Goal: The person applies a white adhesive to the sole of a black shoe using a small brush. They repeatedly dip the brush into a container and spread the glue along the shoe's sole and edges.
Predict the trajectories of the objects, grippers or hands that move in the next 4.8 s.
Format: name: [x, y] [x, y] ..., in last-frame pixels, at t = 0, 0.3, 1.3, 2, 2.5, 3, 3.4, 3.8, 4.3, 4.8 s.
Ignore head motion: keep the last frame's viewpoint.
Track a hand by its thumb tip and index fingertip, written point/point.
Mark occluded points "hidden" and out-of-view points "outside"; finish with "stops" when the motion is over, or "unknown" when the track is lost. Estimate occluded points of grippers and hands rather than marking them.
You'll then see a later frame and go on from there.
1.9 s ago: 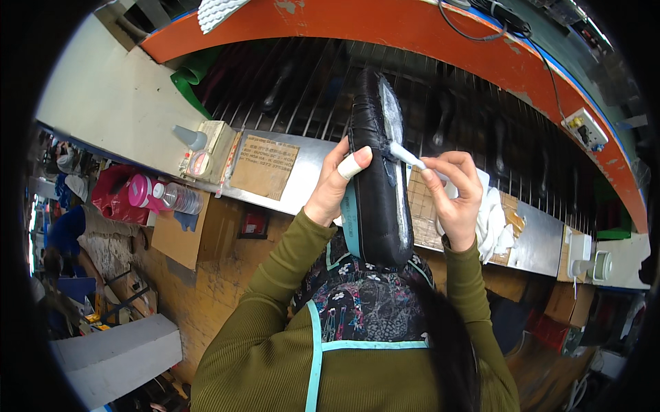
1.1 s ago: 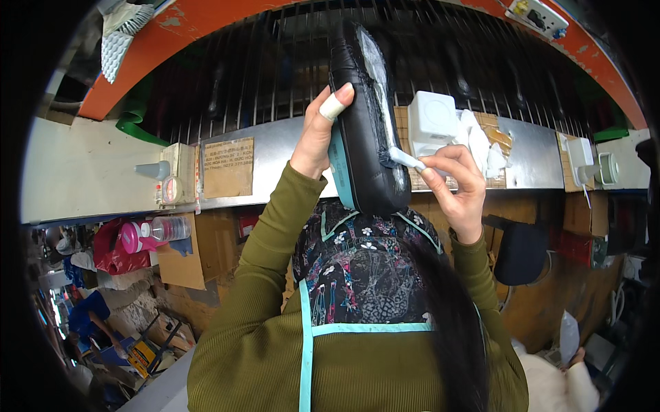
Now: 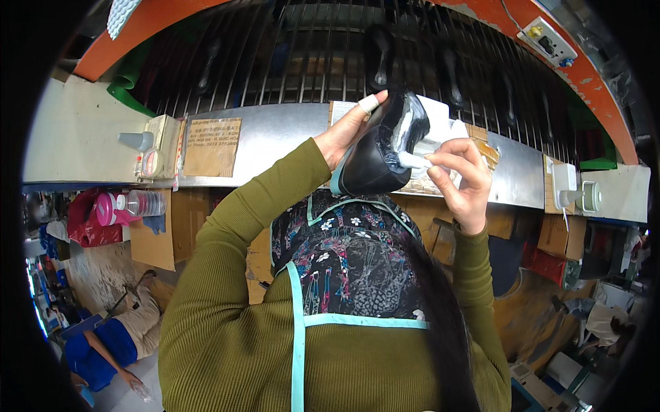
black shoe on a teal last: [382, 146] [377, 158] [389, 196] [389, 211] [394, 214] [326, 149] [307, 111] [351, 122] [384, 129] [383, 123]
small white glue brush: [417, 162] [407, 156] [381, 146] [372, 158] [383, 169] [452, 180] [427, 173] [431, 167] [430, 120] [410, 131]
left hand: [385, 91]/[410, 114] [391, 120]/[417, 141] [407, 213]/[429, 208] [410, 239]/[431, 231] [410, 244]/[429, 233] [361, 160]/[358, 138] [272, 94]/[318, 92] [313, 98]/[351, 103] [351, 97]/[388, 107] [351, 85]/[391, 101]
right hand: [427, 168]/[427, 154] [417, 159]/[415, 145] [393, 149]/[386, 135] [385, 162]/[377, 147] [396, 171]/[390, 158] [459, 185]/[458, 184] [435, 179]/[435, 180] [439, 173]/[434, 174] [445, 138]/[453, 127] [429, 148]/[435, 134]

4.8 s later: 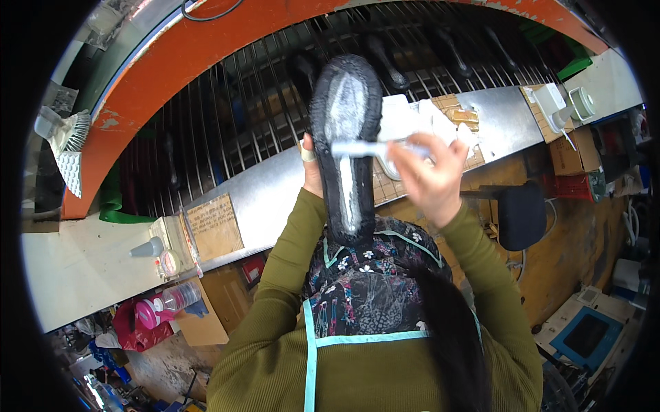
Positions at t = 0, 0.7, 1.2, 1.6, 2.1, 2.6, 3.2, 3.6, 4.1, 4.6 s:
black shoe on a teal last: [346, 149] [266, 176] [242, 196] [256, 174] [267, 167] [255, 181] [304, 138] [314, 149] [306, 163] [304, 163]
small white glue brush: [371, 149] [409, 168] [418, 166] [418, 166] [418, 166] [418, 166] [418, 166] [418, 166] [418, 166] hidden
white sole-shaped filler pad: hidden hidden [462, 141] [462, 141] [460, 141] [473, 136] [409, 239] [313, 195] [273, 155] [262, 147]
left hand: [297, 133]/[346, 122] [265, 165]/[284, 156] [242, 194]/[251, 182] [256, 170]/[272, 162] [278, 166]/[283, 163] [257, 179]/[269, 172] [244, 133]/[297, 109] [256, 141]/[318, 109] [246, 164]/[290, 126] [242, 158]/[292, 120]
right hand: [396, 158]/[393, 144] [416, 175]/[415, 174] [481, 138]/[481, 136] [463, 140]/[466, 147] [461, 140]/[464, 143] [483, 133]/[484, 138] [428, 214]/[429, 212] [335, 146]/[319, 142] [299, 107]/[279, 108] [320, 180]/[305, 180]

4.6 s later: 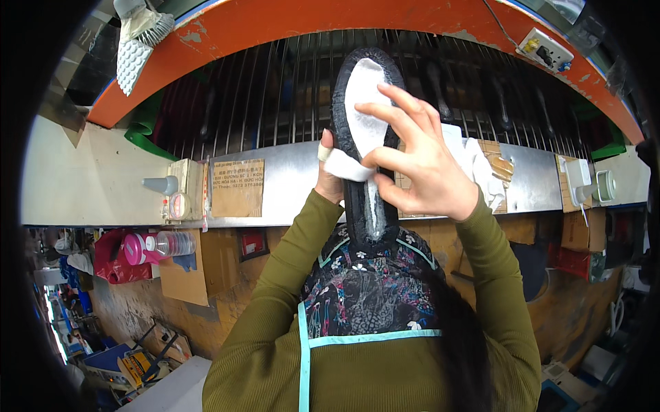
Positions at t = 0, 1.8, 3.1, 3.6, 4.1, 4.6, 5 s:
black shoe on a teal last: [368, 152] [414, 151] [390, 161] [412, 168] [417, 175] [347, 158] [308, 136]
small white glue brush: hidden hidden [449, 196] [446, 200] [437, 143] [390, 212] [368, 89]
white sole-shaped filler pad: [365, 118] [408, 148] [378, 142] [404, 150] [418, 162] [348, 144] [312, 128]
left hand: [317, 125]/[367, 112] [345, 150]/[384, 133] [321, 139]/[366, 137] [345, 136]/[386, 139] [366, 138]/[407, 142] [314, 136]/[360, 132] [295, 148]/[333, 141]
right hand: [390, 170]/[379, 165] [399, 98]/[407, 90] [454, 200]/[457, 200] [454, 204]/[451, 209] [451, 158]/[456, 146] [404, 213]/[409, 202] [380, 97]/[385, 89]

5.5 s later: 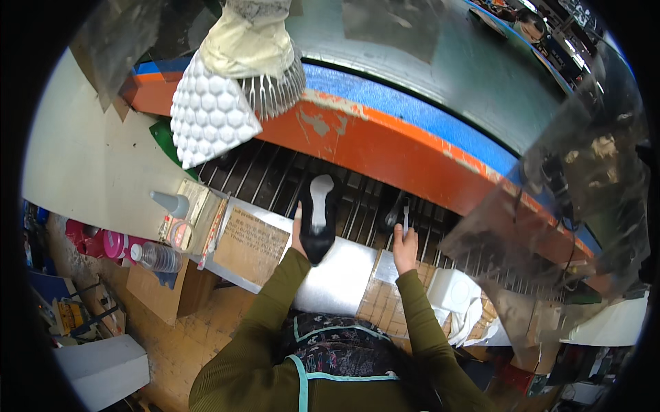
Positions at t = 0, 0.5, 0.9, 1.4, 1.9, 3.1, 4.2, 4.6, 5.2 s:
black shoe on a teal last: [319, 214] [309, 186] [318, 183] stops
small white glue brush: [405, 219] [394, 216] [442, 263] [456, 328] [437, 326] [472, 356] [494, 315] [485, 328] [485, 323]
white sole-shaped filler pad: [320, 198] [311, 174] [322, 174] stops
black shoe on a teal last: [390, 209] [392, 221] [426, 267] [421, 360] [394, 341] [473, 388] [488, 408] [489, 398] [484, 397]
left hand: [301, 206]/[321, 201] [288, 191]/[302, 188] [295, 180]/[304, 193] [370, 356]/[403, 313] [375, 364]/[384, 297] [437, 324]/[453, 310] [435, 342]/[449, 343] [441, 331]/[456, 330] [443, 328]/[452, 335]
right hand: [398, 225]/[401, 235] [384, 218]/[405, 208] [416, 287]/[430, 280] [453, 337]/[445, 335] [439, 332]/[441, 331] [468, 365]/[478, 360] [495, 321]/[504, 316] [490, 333]/[497, 328] [483, 336]/[489, 329]

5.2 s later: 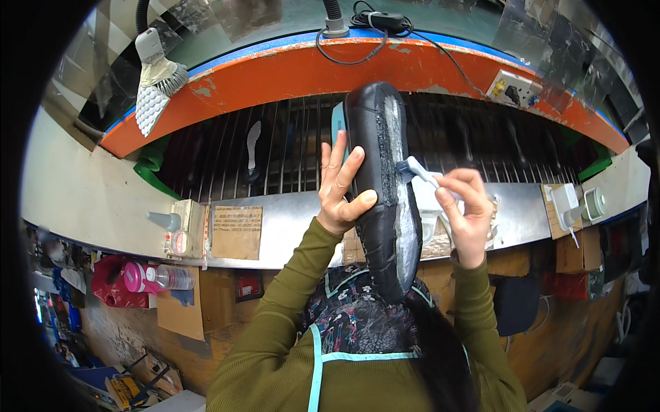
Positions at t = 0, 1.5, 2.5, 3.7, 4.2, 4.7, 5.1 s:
small white glue brush: [425, 175] [407, 235] [413, 207] [422, 237] [423, 231] [407, 207] [399, 195]
black shoe on a teal last: [383, 191] [364, 198] [373, 193] [374, 198] [378, 200] [384, 205] [390, 219]
left hand: [381, 198]/[378, 189] [366, 196]/[362, 179] [372, 189]/[371, 164] [368, 187]/[360, 149] [376, 196]/[362, 155] [386, 245]/[390, 204] [398, 269]/[406, 226]
right hand: [436, 192]/[435, 180] [420, 242]/[419, 230] [425, 220]/[425, 209] [432, 243]/[430, 233] [429, 240]/[429, 229] [417, 214]/[415, 202] [409, 200]/[406, 189]

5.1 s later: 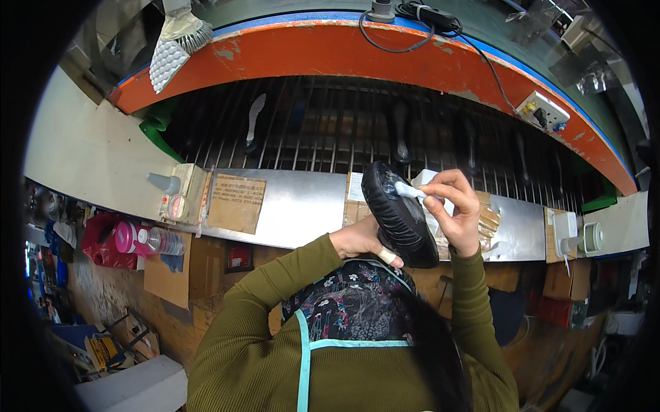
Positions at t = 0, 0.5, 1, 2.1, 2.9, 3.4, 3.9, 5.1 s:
small white glue brush: [415, 193] [455, 213] [435, 236] [429, 191] [421, 153] [416, 162] [412, 173] [405, 219]
black shoe on a teal last: [399, 214] [388, 217] [312, 201] [394, 200] [380, 197] [375, 197] [375, 196] [367, 193]
left hand: [399, 267]/[413, 224] [384, 264]/[402, 229] [263, 177]/[338, 175] [382, 212]/[390, 184] [369, 216]/[374, 179] [362, 192]/[378, 175] [359, 180]/[376, 175] [347, 174]/[359, 161]
right hand: [423, 200]/[422, 188] [460, 223]/[458, 218] [439, 241]/[440, 240] [439, 207]/[442, 197] [432, 167]/[435, 155] [428, 172]/[432, 160] [428, 181]/[430, 169] [415, 230]/[415, 220]

